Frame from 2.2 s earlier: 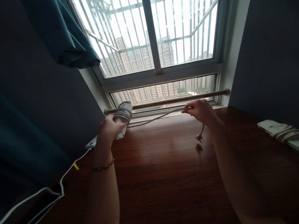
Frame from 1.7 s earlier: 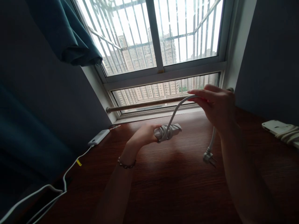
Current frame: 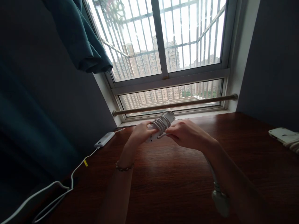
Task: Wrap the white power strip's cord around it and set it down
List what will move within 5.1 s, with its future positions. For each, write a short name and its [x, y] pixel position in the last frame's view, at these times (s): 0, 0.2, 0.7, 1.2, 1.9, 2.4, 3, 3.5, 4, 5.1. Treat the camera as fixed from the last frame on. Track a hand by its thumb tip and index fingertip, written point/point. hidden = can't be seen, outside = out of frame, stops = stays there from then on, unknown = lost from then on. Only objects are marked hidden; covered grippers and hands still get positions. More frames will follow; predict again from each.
white power strip with blue sockets and cord: [161, 125] [171, 155] [169, 124] [160, 112] [164, 114] [167, 116] [163, 109] [164, 111] [171, 106] [170, 113]
left hand: [159, 130]/[156, 127] [163, 156]/[161, 152] [152, 122]/[155, 129] [151, 120]/[158, 123] [158, 120]/[169, 121] [158, 120]/[174, 125] [174, 127]/[157, 116] [171, 127]/[158, 119] unknown
right hand: [170, 134]/[173, 138] [163, 140]/[163, 140] [168, 122]/[168, 127] [161, 126]/[161, 132] [170, 117]/[178, 121] [179, 122]/[182, 128] [175, 121]/[173, 121] [162, 128]/[169, 135] [173, 115]/[173, 121] [174, 128]/[175, 123]

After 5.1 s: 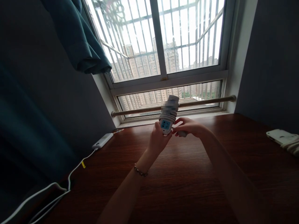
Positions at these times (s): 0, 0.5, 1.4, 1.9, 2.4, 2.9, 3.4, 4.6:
white power strip with blue sockets and cord: [169, 114] [164, 118] [200, 137] [269, 140] [277, 146] [275, 145] [270, 145] [259, 149]
left hand: [172, 131]/[163, 127] [170, 129]/[160, 128] [205, 178]/[201, 161] [205, 176]/[203, 162] [205, 176]/[203, 163] [204, 175]/[202, 164] stops
right hand: [172, 130]/[174, 124] [171, 123]/[171, 122] [210, 146]/[216, 141] [286, 150]/[298, 146] [294, 155]/outside [292, 154]/outside [283, 155]/outside [283, 166]/[281, 149]

